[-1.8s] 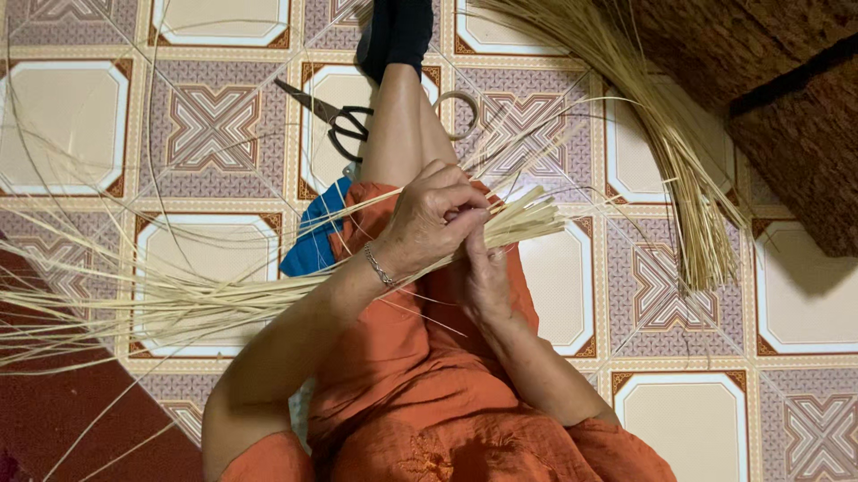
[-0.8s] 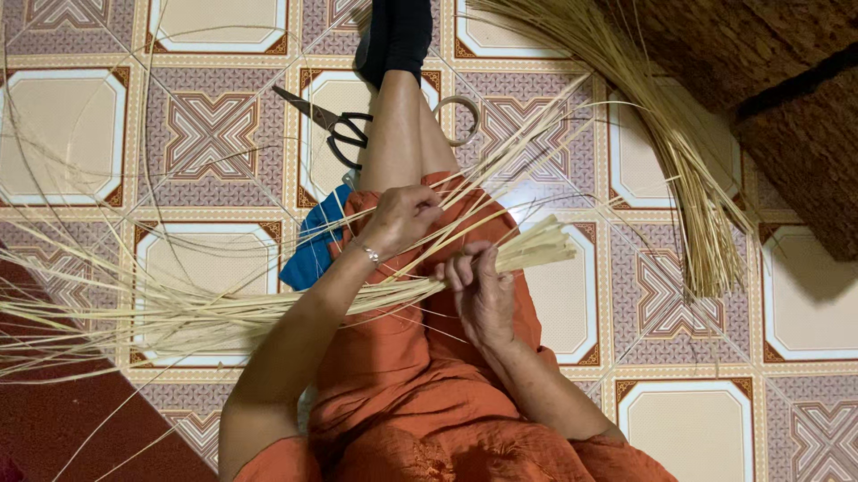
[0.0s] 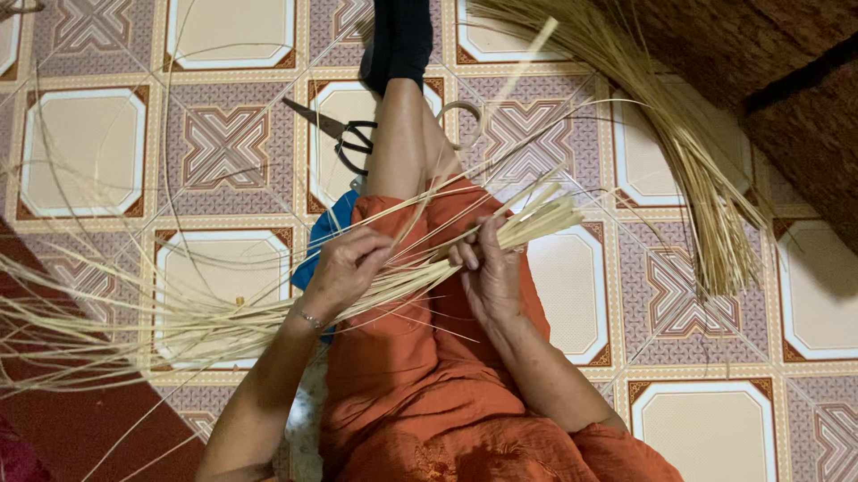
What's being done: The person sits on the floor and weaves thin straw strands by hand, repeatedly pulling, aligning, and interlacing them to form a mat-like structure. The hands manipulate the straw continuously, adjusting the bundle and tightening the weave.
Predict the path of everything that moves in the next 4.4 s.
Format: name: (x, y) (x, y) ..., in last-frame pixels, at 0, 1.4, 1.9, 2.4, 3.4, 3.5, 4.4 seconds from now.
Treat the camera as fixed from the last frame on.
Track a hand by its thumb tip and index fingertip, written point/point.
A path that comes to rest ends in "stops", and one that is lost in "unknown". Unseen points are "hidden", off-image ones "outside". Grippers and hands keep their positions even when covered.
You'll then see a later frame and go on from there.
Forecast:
bundle of pale straw strands: (355, 297) (336, 290) (362, 284) (369, 284) (388, 307) (386, 303) (383, 285)
left hand: (390, 248)/(393, 241) (290, 237)/(287, 224) (355, 270)/(360, 266) (333, 266)/(331, 238) (278, 272)/(284, 268) (283, 263)/(289, 260) (310, 272)/(292, 232)
right hand: (493, 221)/(482, 226) (515, 206)/(501, 210) (537, 198)/(523, 204) (554, 195)/(540, 201) (596, 213)/(584, 231) (592, 212)/(578, 228) (578, 188)/(562, 204)

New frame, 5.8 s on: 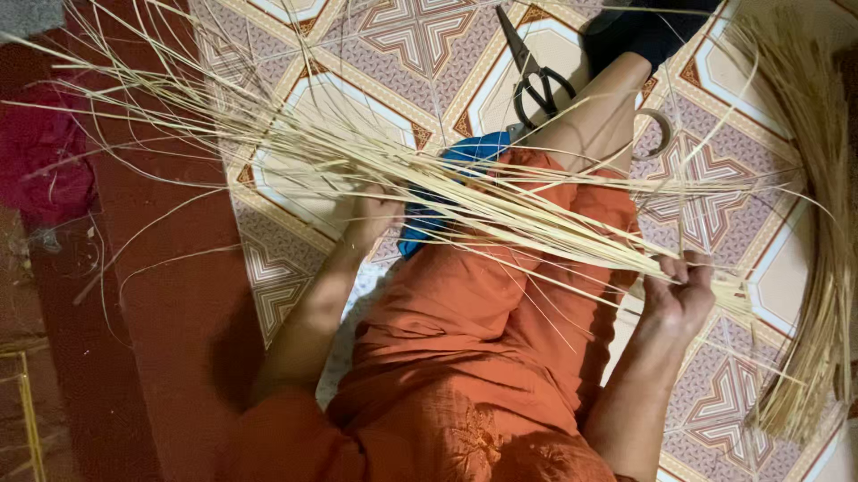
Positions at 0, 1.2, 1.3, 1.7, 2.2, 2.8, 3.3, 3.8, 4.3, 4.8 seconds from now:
bundle of pale straw strands: (449, 194) (443, 210) (443, 210) (441, 217) (442, 228) (442, 231) (447, 235) (464, 233) (478, 241) (479, 244)
left hand: (403, 193)/(399, 197) (369, 179)/(378, 162) (388, 187)/(376, 163) (392, 188)/(389, 176) (377, 307)/(375, 278) (374, 155)/(366, 167) (235, 114)/(238, 127) (464, 160)/(465, 160) (595, 240)/(600, 239) (619, 264)/(631, 263)
right hand: (709, 254)/(705, 260) (696, 257)/(688, 262) (700, 257)/(692, 260) (700, 254)/(697, 256) (704, 254)/(690, 261) (704, 256)/(700, 260) (709, 250)/(708, 259) (742, 259)/(726, 257) (701, 260)/(683, 242) (691, 267)/(670, 258)

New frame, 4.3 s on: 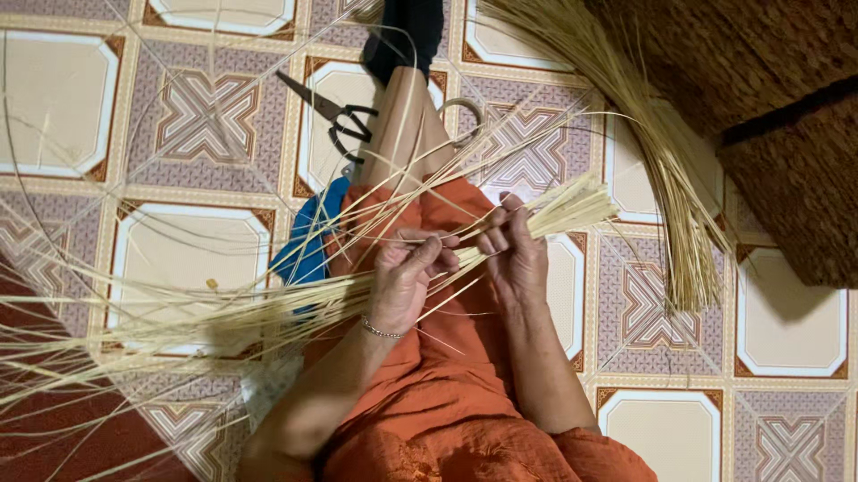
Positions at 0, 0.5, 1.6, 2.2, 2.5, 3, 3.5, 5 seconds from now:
bundle of pale straw strands: (342, 295) (343, 297) (354, 293) (356, 295) (355, 293) (360, 299) (355, 293) (352, 305)
left hand: (431, 242)/(435, 238) (463, 250)/(474, 242) (271, 264)/(285, 270) (302, 290)/(317, 280) (299, 270)/(300, 269) (315, 294)/(314, 293) (188, 209)/(190, 206) unknown
right hand: (526, 209)/(508, 200) (522, 218)/(505, 219) (560, 193)/(551, 202) (555, 193)/(546, 202) (554, 194)/(547, 203) (554, 191)/(545, 201) (559, 190)/(550, 197) (555, 188)/(547, 193)

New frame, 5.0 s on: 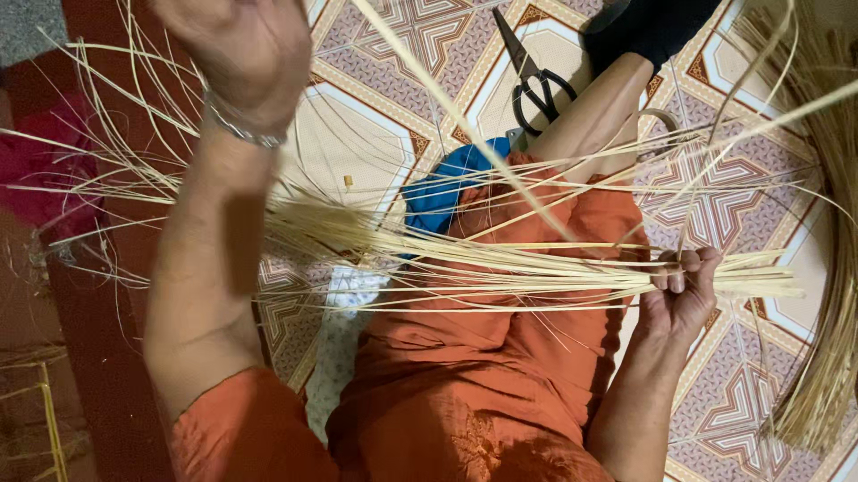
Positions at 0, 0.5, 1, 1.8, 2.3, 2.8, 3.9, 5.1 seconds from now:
bundle of pale straw strands: (449, 258) (451, 253) (441, 250) (446, 246) (462, 242) (502, 263) (491, 264) (473, 250)
right hand: (723, 258)/(709, 258) (719, 260)/(708, 260) (712, 262)/(700, 262) (721, 261)/(709, 255) (730, 256)/(712, 249) (719, 271)/(697, 257) (709, 272)/(691, 264) (716, 273)/(692, 261)

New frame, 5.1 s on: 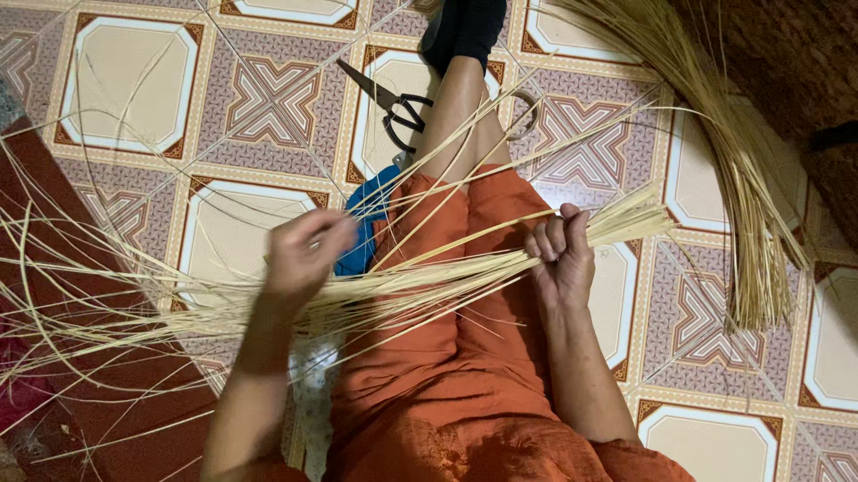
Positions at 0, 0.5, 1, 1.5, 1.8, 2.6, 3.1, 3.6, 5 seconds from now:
bundle of pale straw strands: (382, 288) (384, 291) (383, 299) (387, 304) (389, 308) (388, 309) (381, 304) (383, 304) (384, 297)
left hand: (351, 229)/(355, 227) (437, 169)/(430, 155) (442, 237)/(446, 234) (455, 260)/(460, 255) (444, 256)/(447, 251) (438, 252)/(444, 237) (458, 255)/(461, 248) (456, 257)/(457, 251) (362, 271)/(364, 270)
right hand: (589, 213)/(565, 211) (585, 218)/(560, 216) (565, 213)/(544, 202) (546, 219)/(541, 211) (550, 222)/(543, 206) (549, 224)/(544, 222) (546, 224)/(547, 214) (545, 224)/(546, 221) (556, 225)/(551, 216)

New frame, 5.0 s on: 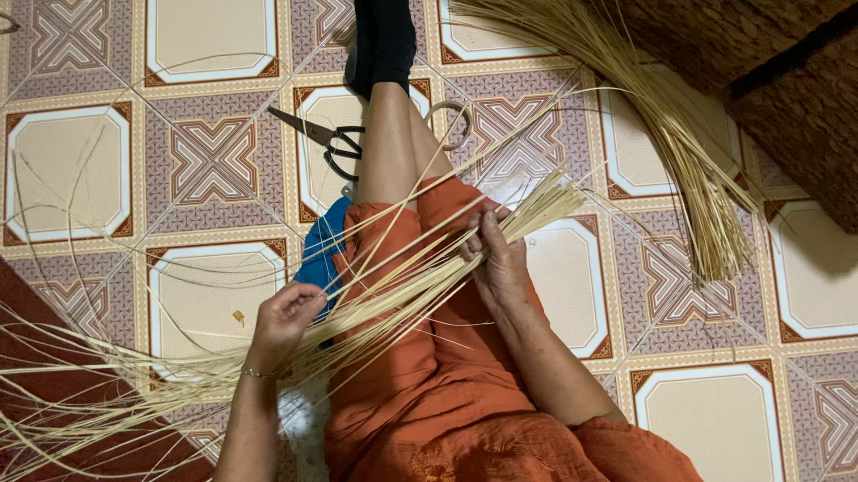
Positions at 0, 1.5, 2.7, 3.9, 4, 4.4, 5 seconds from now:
bundle of pale straw strands: (342, 321) (336, 325) (336, 321) (326, 324) (325, 323) (322, 331) (307, 310)
left hand: (323, 300)/(325, 298) (442, 251)/(442, 238) (447, 240)/(452, 229) (441, 247)/(436, 237) (443, 250)/(436, 235) (442, 255)/(439, 241) (432, 212)/(432, 198)
right hand: (490, 215)/(485, 207) (481, 218)/(471, 214) (471, 225)/(467, 217) (527, 285)/(519, 278) (497, 285)/(493, 269) (477, 225)/(465, 216) (422, 251)/(416, 251)

